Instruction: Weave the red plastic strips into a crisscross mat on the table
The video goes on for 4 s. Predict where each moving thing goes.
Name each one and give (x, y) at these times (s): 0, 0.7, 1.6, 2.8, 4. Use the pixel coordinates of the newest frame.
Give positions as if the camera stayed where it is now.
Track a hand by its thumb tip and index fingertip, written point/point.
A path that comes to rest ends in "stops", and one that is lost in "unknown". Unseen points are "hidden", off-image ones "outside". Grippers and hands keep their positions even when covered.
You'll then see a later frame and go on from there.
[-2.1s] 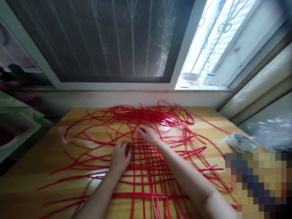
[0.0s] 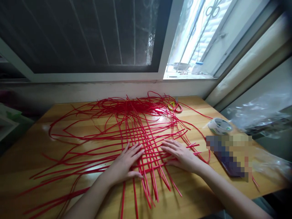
long red plastic strip: hidden hidden (143, 172) (143, 175) (144, 179)
right hand: (167, 163)/(160, 149) (166, 164)/(166, 165) (168, 175)/(161, 169) (169, 176)/(162, 170) (171, 172)/(167, 170)

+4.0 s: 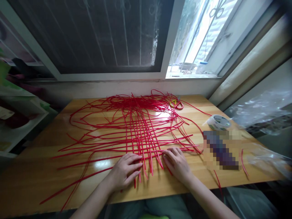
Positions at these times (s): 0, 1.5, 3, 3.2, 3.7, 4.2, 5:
left hand: (138, 172)/(145, 167) (136, 166)/(141, 165) (125, 160)/(129, 152) (125, 159)/(129, 151) (119, 155)/(122, 150) (119, 159)/(126, 153) (121, 156)/(126, 154)

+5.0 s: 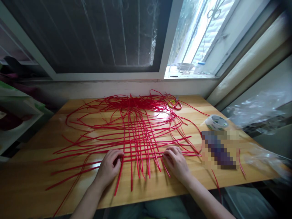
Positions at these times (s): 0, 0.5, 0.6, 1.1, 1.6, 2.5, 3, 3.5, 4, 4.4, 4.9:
long red plastic strip: (142, 159) (147, 166) (149, 167) (194, 100) hidden hidden hidden hidden hidden hidden hidden
left hand: (119, 158)/(124, 156) (110, 155)/(115, 151) (107, 154)/(111, 149) (104, 155)/(107, 150) (123, 156)/(123, 148) (132, 165)/(125, 152) (139, 166)/(135, 155) (138, 165)/(135, 156) (124, 160)/(126, 152) (125, 156)/(125, 151) (128, 161)/(126, 149)
right hand: (166, 155)/(165, 156) (174, 160)/(173, 159) (183, 154)/(183, 151) (194, 107)/(194, 111) (164, 130)/(163, 129) (152, 163)/(151, 151) (147, 162)/(147, 152) (148, 160)/(149, 151) (162, 151)/(157, 145) (161, 148)/(158, 146) (155, 152)/(152, 147)

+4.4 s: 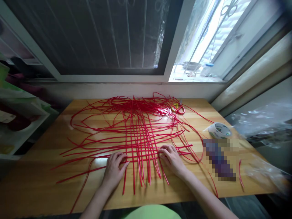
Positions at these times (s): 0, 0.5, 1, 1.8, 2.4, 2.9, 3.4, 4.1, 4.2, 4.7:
left hand: (127, 161)/(127, 156) (130, 166)/(128, 154) (131, 165)/(130, 158) (134, 160)/(130, 149) (137, 160)/(135, 154) (137, 159)/(135, 152) (134, 155)/(134, 149) (137, 158)/(133, 147) (137, 158)/(133, 146) (138, 162)/(135, 148)
right hand: (162, 155)/(159, 153) (156, 159)/(153, 154) (156, 158)/(153, 155) (152, 158)/(148, 149) (150, 156)/(148, 152) (150, 157)/(147, 152) (152, 155)/(149, 152) (163, 149)/(156, 148) (163, 149)/(155, 147) (159, 151)/(151, 144)

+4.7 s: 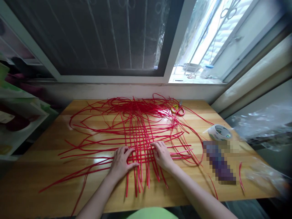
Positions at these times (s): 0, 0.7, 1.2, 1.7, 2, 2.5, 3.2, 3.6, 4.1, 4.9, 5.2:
left hand: (137, 163)/(134, 149) (141, 162)/(138, 150) (143, 163)/(140, 151) (143, 162)/(143, 148) (144, 163)/(146, 148) (145, 163)/(147, 149) (147, 137)/(147, 130) (148, 137)/(149, 129) (149, 138)/(148, 129) (150, 137)/(149, 127) (146, 137)/(147, 127)
right hand: (158, 152)/(150, 146) (153, 156)/(151, 150) (153, 155)/(151, 152) (150, 159)/(145, 149) (149, 159)/(146, 148) (148, 158)/(146, 145) (152, 146)/(150, 139) (154, 146)/(150, 138) (158, 146)/(152, 138) (154, 150)/(152, 137) (155, 151)/(150, 139)

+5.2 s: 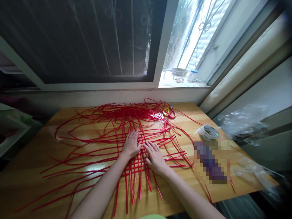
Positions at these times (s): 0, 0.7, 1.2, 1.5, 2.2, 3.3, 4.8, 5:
left hand: (139, 143)/(140, 132) (139, 141)/(139, 131) (138, 142)/(139, 132) (138, 142)/(140, 132) (139, 142)/(140, 132) (137, 140)/(139, 134) (135, 138)/(135, 134) (135, 138)/(135, 134)
right hand: (149, 157)/(143, 145) (151, 163)/(144, 144) (146, 160)/(143, 144) (146, 159)/(143, 145) (145, 155)/(144, 144) (143, 159)/(143, 144) (139, 164)/(138, 148) (140, 164)/(138, 148)

